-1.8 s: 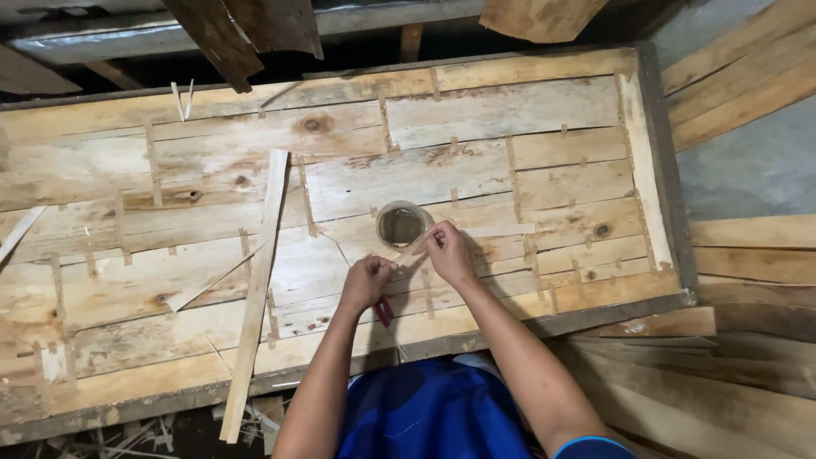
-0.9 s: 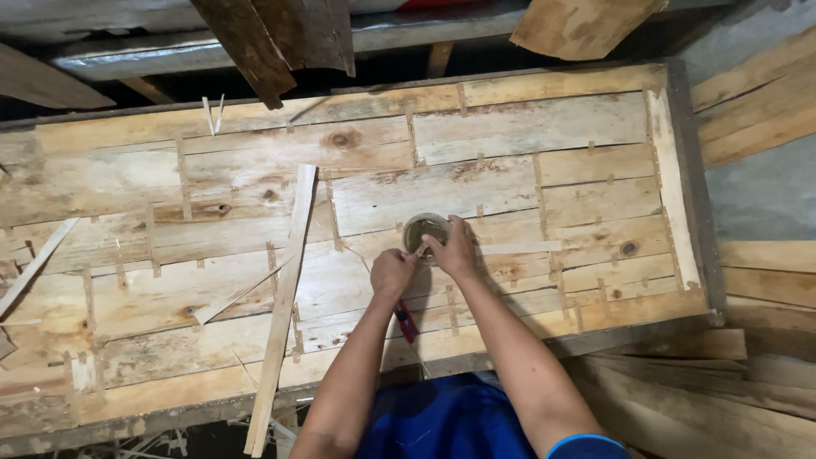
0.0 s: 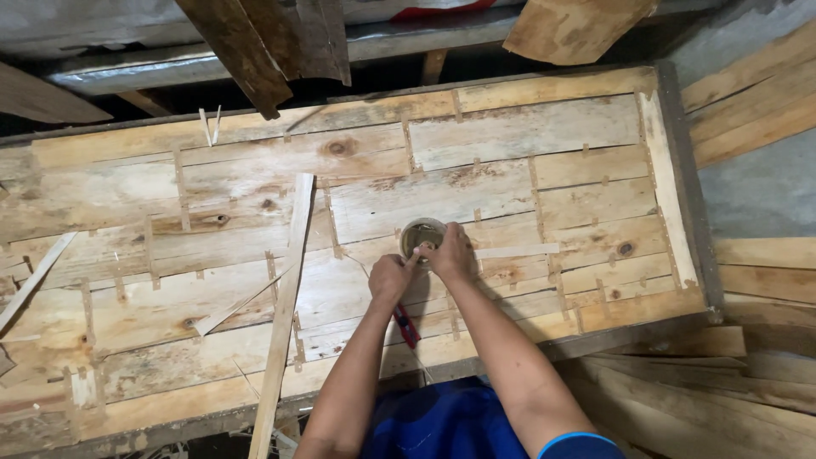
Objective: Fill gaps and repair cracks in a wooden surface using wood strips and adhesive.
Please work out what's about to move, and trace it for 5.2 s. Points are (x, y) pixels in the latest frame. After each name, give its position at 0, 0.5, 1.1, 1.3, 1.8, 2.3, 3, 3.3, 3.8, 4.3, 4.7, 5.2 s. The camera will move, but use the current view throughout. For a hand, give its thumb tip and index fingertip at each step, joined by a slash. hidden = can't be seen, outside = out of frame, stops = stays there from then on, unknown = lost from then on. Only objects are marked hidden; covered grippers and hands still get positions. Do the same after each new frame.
brown paper tape strip: (417, 255) (417, 262) (480, 273) (505, 282) (537, 293) (531, 299) (539, 294) (543, 285) (539, 280) stops
left hand: (418, 252)/(406, 271) (403, 276)/(402, 289) (466, 277)/(461, 286) (490, 284)/(485, 294) (521, 303)/(511, 310) (524, 302)/(514, 308) (518, 302)/(512, 295) (524, 297)/(523, 286) (523, 286)/(521, 279) (522, 288)/(519, 281) stops
right hand: (416, 250)/(446, 228) (425, 242)/(446, 231) (492, 290)/(501, 260) (512, 288)/(522, 265) (554, 287)/(554, 281) (541, 305)/(547, 301) (556, 295)/(556, 288) (562, 280)/(569, 276) (557, 270)/(570, 268) (556, 271)/(559, 266) stops

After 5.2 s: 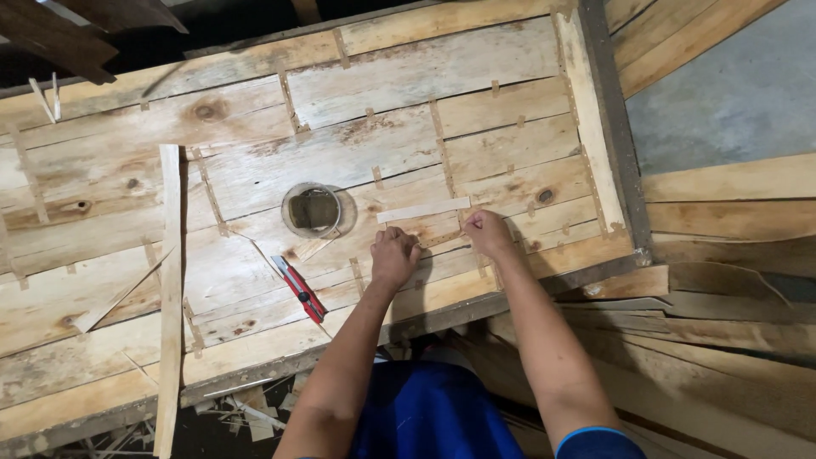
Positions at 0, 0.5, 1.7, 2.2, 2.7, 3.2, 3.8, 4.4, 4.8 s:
left hand: (417, 250)/(415, 244) (419, 250)/(416, 243) (433, 251)/(432, 242) (416, 247)/(415, 242) (424, 245)/(412, 239) (418, 245)/(415, 242) (438, 282)/(443, 264) (430, 270)/(429, 247) (428, 271)/(428, 249)
right hand: (464, 227)/(469, 226) (456, 230)/(472, 227) (455, 232)/(472, 227) (452, 234)/(472, 226) (444, 238)/(473, 222) (443, 238)/(476, 220) (443, 240)/(479, 215) (465, 225)/(483, 218) (463, 231)/(484, 219)

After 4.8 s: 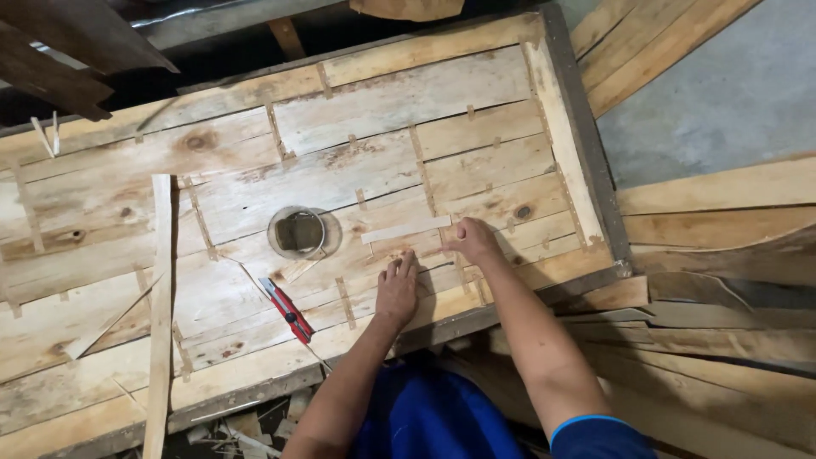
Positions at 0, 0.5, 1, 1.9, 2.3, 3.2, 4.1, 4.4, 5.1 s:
brown paper tape strip: hidden hidden (403, 300) (421, 281) (360, 255) (300, 233) (397, 282) (420, 299) (425, 304)
left hand: (412, 288)/(412, 266) (417, 293)/(414, 265) (410, 298)/(410, 294) (420, 296)/(418, 295) (350, 274)/(357, 275) (296, 240)/(285, 231) (385, 294)/(387, 298) (404, 309)/(403, 311) (417, 318)/(416, 325)
right hand: (446, 248)/(466, 236) (454, 238)/(465, 234) (453, 252)/(454, 244) (418, 267)/(420, 264) (368, 250)/(371, 221) (302, 232)/(333, 216) (401, 309)/(404, 272) (426, 294)/(428, 283) (429, 292)/(431, 286)

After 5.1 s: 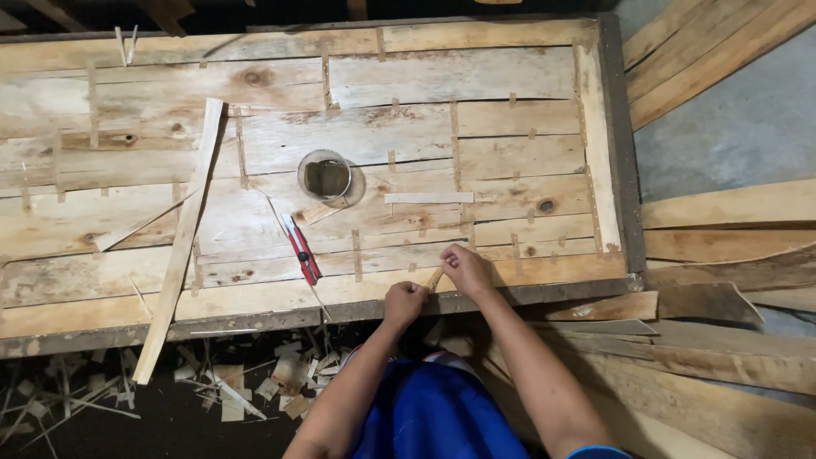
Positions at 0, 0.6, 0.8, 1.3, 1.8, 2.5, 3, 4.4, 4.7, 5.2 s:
brown paper tape strip: (435, 277) (432, 256) (433, 256) (431, 257) (431, 261) (443, 279) (403, 259) (331, 189) (324, 194) (313, 213)
left hand: (425, 289)/(423, 296) (429, 268)/(427, 278) (429, 269)/(427, 278) (427, 270)/(426, 278) (430, 270)/(425, 276) (436, 285)/(433, 284) (409, 265)/(399, 257) (317, 189)/(313, 183) (314, 192)/(307, 186) (311, 219)/(312, 223)
right hand: (441, 264)/(444, 259) (435, 236)/(440, 231) (434, 235)/(438, 231) (434, 245)/(441, 233) (430, 249)/(445, 234) (431, 243)/(445, 237) (415, 262)/(413, 257) (335, 187)/(355, 175) (332, 184)/(355, 178) (392, 178)/(392, 179)

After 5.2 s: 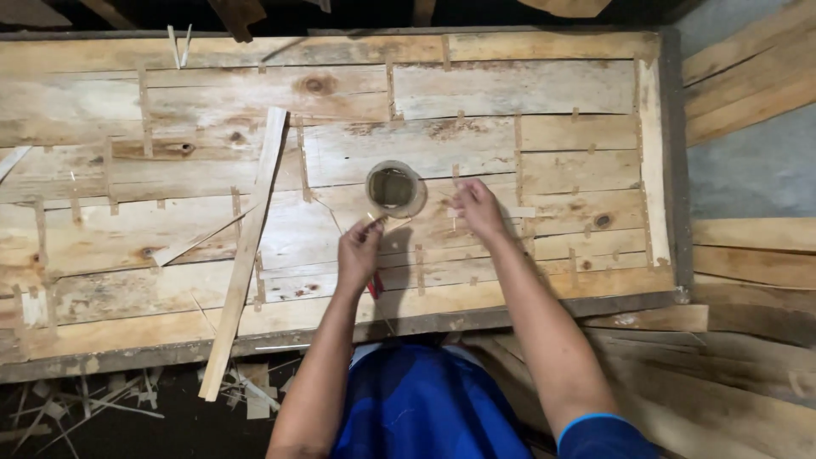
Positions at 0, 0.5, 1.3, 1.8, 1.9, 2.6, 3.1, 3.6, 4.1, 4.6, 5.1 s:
brown paper tape strip: (381, 221) (435, 294) (335, 298) (336, 291) (337, 287) (348, 284) (338, 288) (334, 288) (339, 285) (338, 278) (332, 276)
left hand: (380, 227)/(379, 230) (422, 285)/(421, 285) (327, 292)/(322, 275) (325, 288)/(318, 274) (328, 288)/(322, 281) (340, 289)/(333, 289) (331, 293)/(324, 293) (327, 292)/(322, 292) (329, 296)/(324, 296) (339, 295)/(335, 295) (333, 289)/(329, 289)
right hand: (459, 186)/(457, 186) (454, 298)/(456, 283) (367, 285)/(359, 272) (344, 292)/(334, 266) (344, 301)/(336, 271) (359, 286)/(361, 276) (340, 281)/(344, 268) (333, 298)/(342, 283) (349, 277)/(350, 274) (336, 262)/(336, 253) (329, 258)/(332, 248)

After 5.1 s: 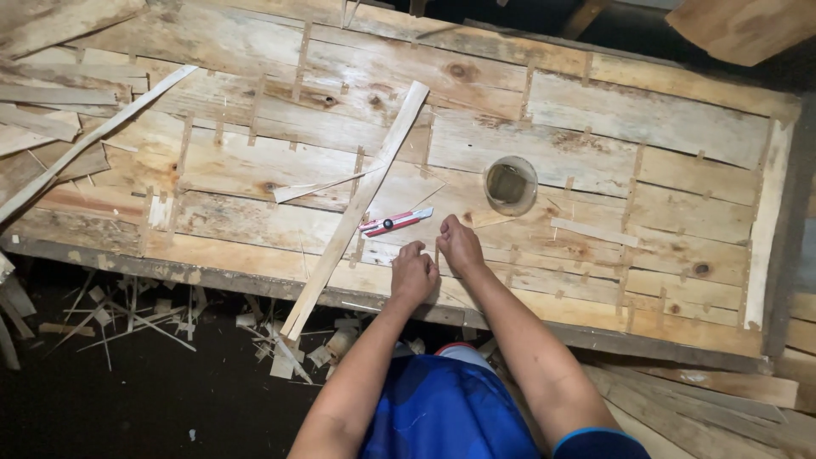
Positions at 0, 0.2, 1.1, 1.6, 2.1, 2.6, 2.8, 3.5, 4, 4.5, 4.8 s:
brown paper tape strip: (437, 255) (437, 255) (433, 256) (432, 258) (431, 261) (458, 278) (475, 267) (468, 262) (466, 264) stops
left hand: (435, 268)/(430, 267) (434, 268)/(430, 268) (433, 268)/(428, 268) (457, 285)/(450, 286) (426, 271)/(423, 276) (454, 285)/(448, 286) (467, 273)/(463, 275) (465, 268)/(460, 277) (464, 268)/(458, 276) (481, 282)/(474, 281) (457, 272)/(457, 271)
right hand: (440, 237)/(445, 229) (438, 237)/(446, 229) (432, 243)/(450, 231) (432, 245)/(450, 230) (441, 236)/(452, 230) (465, 275)/(466, 273) (482, 260)/(485, 257) (468, 253)/(484, 257) (466, 259)/(485, 255) stops

